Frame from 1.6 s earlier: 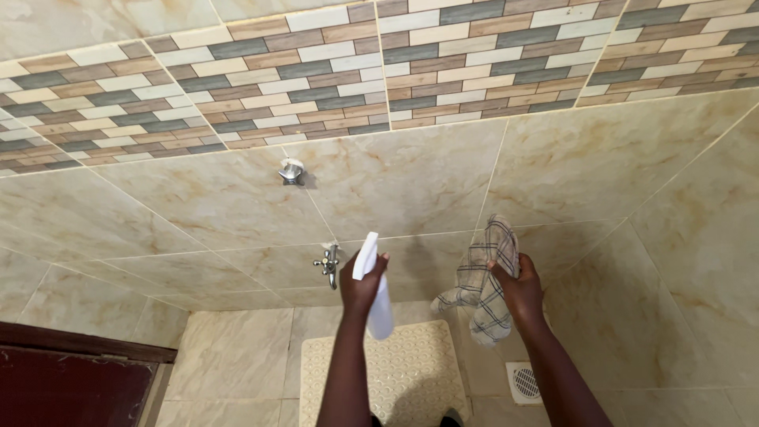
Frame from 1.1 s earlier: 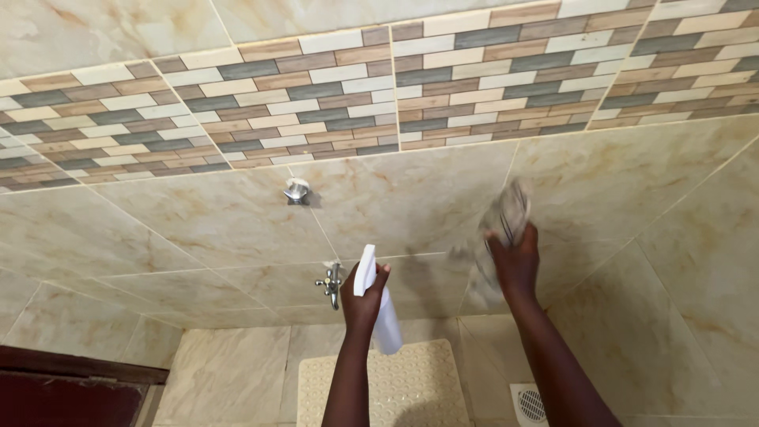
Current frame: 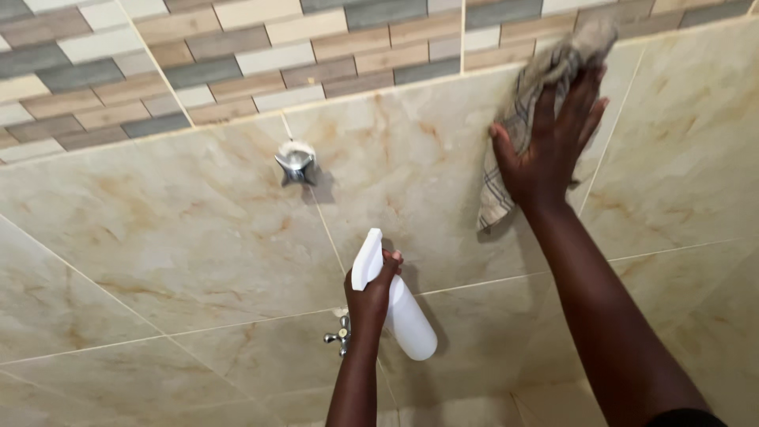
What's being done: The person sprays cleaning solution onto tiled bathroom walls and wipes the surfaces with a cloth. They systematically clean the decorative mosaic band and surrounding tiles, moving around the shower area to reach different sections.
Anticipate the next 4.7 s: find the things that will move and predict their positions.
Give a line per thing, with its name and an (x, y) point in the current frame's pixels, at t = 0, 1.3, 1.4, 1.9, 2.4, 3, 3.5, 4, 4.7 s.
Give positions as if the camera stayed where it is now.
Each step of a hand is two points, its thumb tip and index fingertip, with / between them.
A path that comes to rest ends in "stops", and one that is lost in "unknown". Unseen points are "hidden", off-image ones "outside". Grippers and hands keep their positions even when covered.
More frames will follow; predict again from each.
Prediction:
white spray bottle: (398, 301) (367, 330) (365, 328) (365, 313) (367, 310) (413, 332) (434, 339) (427, 354) (435, 368)
beige plaid cloth: (536, 107) (440, 243) (444, 225) (390, 166) (464, 179) (560, 215) (555, 236) (566, 246) (562, 244)
left hand: (396, 253)/(391, 256) (348, 290)/(344, 284) (346, 288)/(343, 282) (347, 274)/(342, 265) (353, 272)/(351, 265) (409, 295)/(407, 288) (443, 303)/(439, 299) (435, 318)/(430, 321) (444, 333)/(439, 327)
right hand: (493, 131)/(552, 85) (423, 256)/(404, 239) (427, 231)/(416, 209) (361, 170)/(349, 142) (446, 175)/(426, 154) (536, 211)/(573, 183) (541, 239)/(544, 214) (549, 248)/(548, 223) (546, 245)/(550, 222)

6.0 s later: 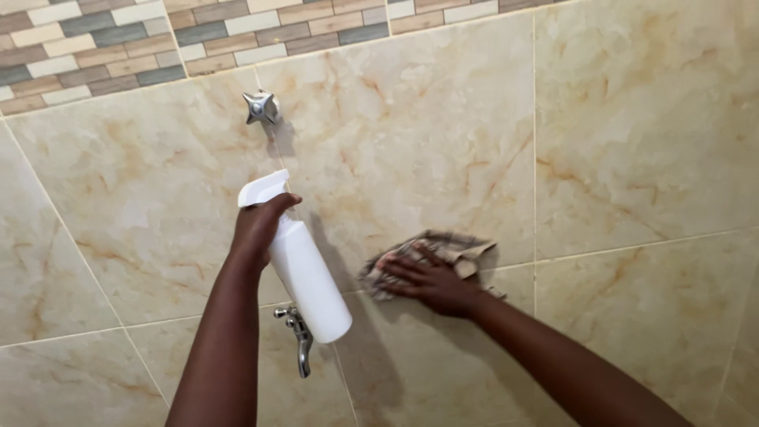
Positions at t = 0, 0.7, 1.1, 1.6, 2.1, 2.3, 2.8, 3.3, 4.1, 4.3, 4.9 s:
white spray bottle: (299, 259) (296, 266) (292, 267) (297, 272) (302, 268) (303, 264) (308, 270) (313, 262) (360, 280) (355, 281) (366, 285)
beige plaid cloth: (427, 261) (464, 92) (367, 223) (394, 261) (359, 163) (376, 236) (391, 219) (453, 75) (440, 267) (512, 251) (488, 271)
left hand: (296, 199)/(287, 196) (289, 207)/(299, 203) (286, 212)/(294, 206) (292, 220)/(300, 215) (298, 215)/(308, 207) (297, 216)/(307, 208) (302, 214)/(306, 202) (306, 208)/(311, 201) (363, 225)/(314, 194) (363, 233)/(308, 196) (376, 233)/(312, 198)
right hand: (409, 290)/(380, 282) (419, 83)/(419, 47) (333, 245)/(307, 227) (370, 285)/(340, 278) (331, 174)/(307, 153) (344, 252)/(322, 236) (368, 234)/(338, 224) (437, 61)/(414, 21) (415, 296)/(391, 286) (495, 269)/(475, 251) (455, 275)/(460, 246)

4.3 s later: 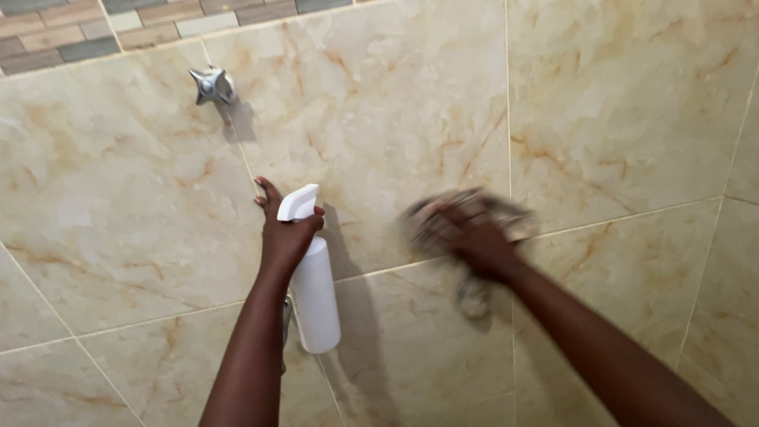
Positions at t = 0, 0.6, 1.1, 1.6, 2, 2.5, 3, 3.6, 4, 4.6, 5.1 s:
white spray bottle: (311, 270) (323, 273) (321, 267) (324, 260) (322, 256) (455, 211) (534, 211) (510, 240) (492, 270) (427, 201) (394, 185)
beige plaid cloth: (468, 228) (446, 249) (429, 99) (437, 133) (443, 219) (463, 304) (489, 307) (524, 348) (550, 316) (518, 199) (519, 214)
left hand: (316, 218)/(252, 182) (330, 218)/(257, 184) (320, 218)/(256, 183) (321, 212)/(255, 178) (319, 201)/(322, 189) (466, 124)/(462, 130) (553, 125)/(546, 146) (526, 165)/(517, 178) (518, 205)/(508, 211) (437, 143)/(434, 139) (390, 127)/(396, 130)
right hand: (453, 246)/(433, 230) (414, 255)/(418, 226) (410, 100)/(380, 66) (404, 138)/(398, 107) (423, 244)/(395, 230) (460, 269)/(437, 239) (488, 285)/(468, 253) (516, 312)/(506, 281) (560, 305)/(555, 270) (482, 207)/(491, 164) (487, 217)/(493, 178)

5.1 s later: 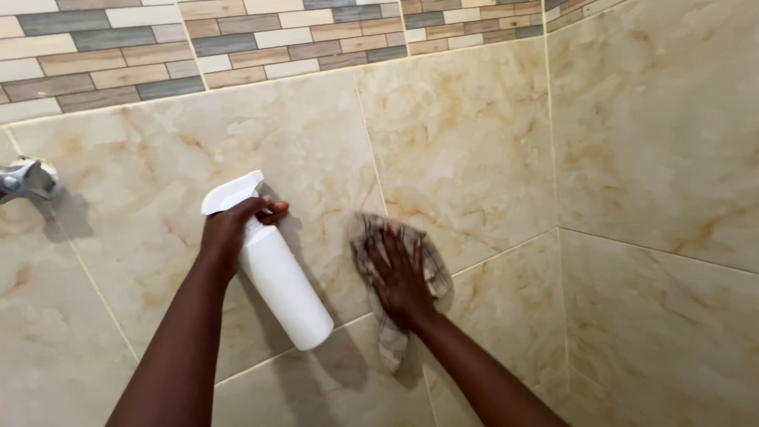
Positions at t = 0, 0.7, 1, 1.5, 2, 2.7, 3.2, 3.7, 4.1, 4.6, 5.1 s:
white spray bottle: (272, 261) (273, 252) (275, 251) (278, 253) (275, 255) (277, 255) (270, 256) (276, 254) (282, 253) (288, 252) (267, 249)
beige plaid cloth: (397, 270) (387, 115) (396, 95) (396, 148) (397, 241) (406, 203) (440, 87) (457, 167) (417, 271) (415, 184) (498, 84)
left hand: (261, 204)/(268, 206) (263, 190)/(269, 190) (261, 188)/(268, 189) (264, 190)/(271, 190) (263, 193)/(268, 190) (263, 191)/(269, 189) (256, 192)/(263, 193) (264, 194)/(271, 193) (271, 193)/(277, 193) (274, 192)/(282, 192) (253, 188)/(258, 187)
right hand: (371, 278)/(369, 240) (347, 110)/(355, 57) (358, 86)/(376, 33) (364, 137)/(395, 99) (366, 234)/(394, 200) (370, 193)/(395, 153) (419, 67)/(449, 30) (441, 146)/(479, 124) (391, 255)/(424, 230) (384, 170)/(399, 130) (482, 58)/(512, 22)

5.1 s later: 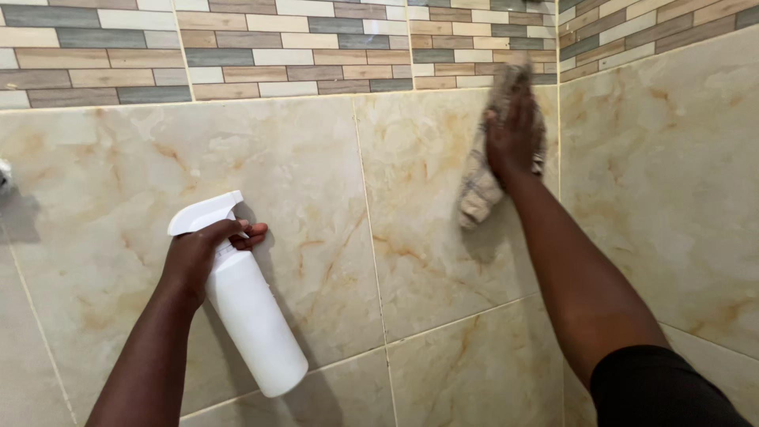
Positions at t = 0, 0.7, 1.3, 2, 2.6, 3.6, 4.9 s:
white spray bottle: (242, 294) (251, 297) (252, 292) (242, 293) (255, 297) (246, 310) (233, 303)
beige plaid cloth: (504, 142) (514, 254) (426, 182) (539, 122) (543, 255) (394, 296) (402, 235)
left hand: (236, 225)/(242, 224) (246, 230)/(252, 231) (247, 223)/(254, 221) (238, 223)/(244, 224) (253, 229)/(260, 228) (242, 239)/(250, 237) (225, 227)/(238, 227)
right hand: (490, 116)/(522, 86) (508, 217)/(545, 207) (393, 162)/(415, 126) (528, 94)/(561, 69) (536, 230)/(569, 215) (357, 291)/(366, 251) (362, 219)/(389, 180)

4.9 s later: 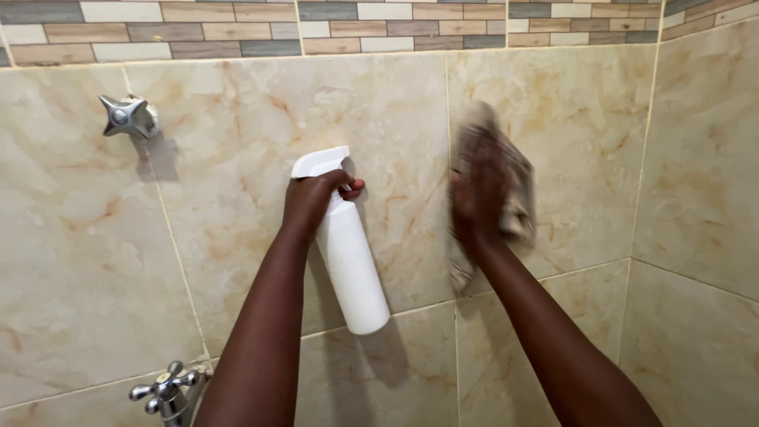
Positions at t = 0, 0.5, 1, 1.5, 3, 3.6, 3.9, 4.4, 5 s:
white spray bottle: (346, 242) (335, 246) (249, 313) (201, 333) (203, 335) (208, 340) (210, 340) (206, 333) (213, 397)
beige plaid cloth: (489, 192) (405, 132) (396, 146) (352, 254) (329, 264) (338, 306) (324, 232) (289, 147) (325, 349)
left hand: (342, 177)/(349, 179) (333, 179)/(341, 181) (247, 246)/(252, 244) (198, 259)/(208, 257) (203, 261)/(211, 255) (207, 266)/(219, 265) (206, 264)/(215, 262) (203, 261)/(214, 256) (204, 317)/(208, 315)
right hand: (451, 177)/(479, 141) (346, 128)/(361, 80) (343, 150)/(353, 104) (297, 266)/(301, 222) (275, 280)/(270, 232) (296, 311)/(300, 265) (273, 218)/(279, 165) (224, 126)/(219, 76) (282, 383)/(248, 375)

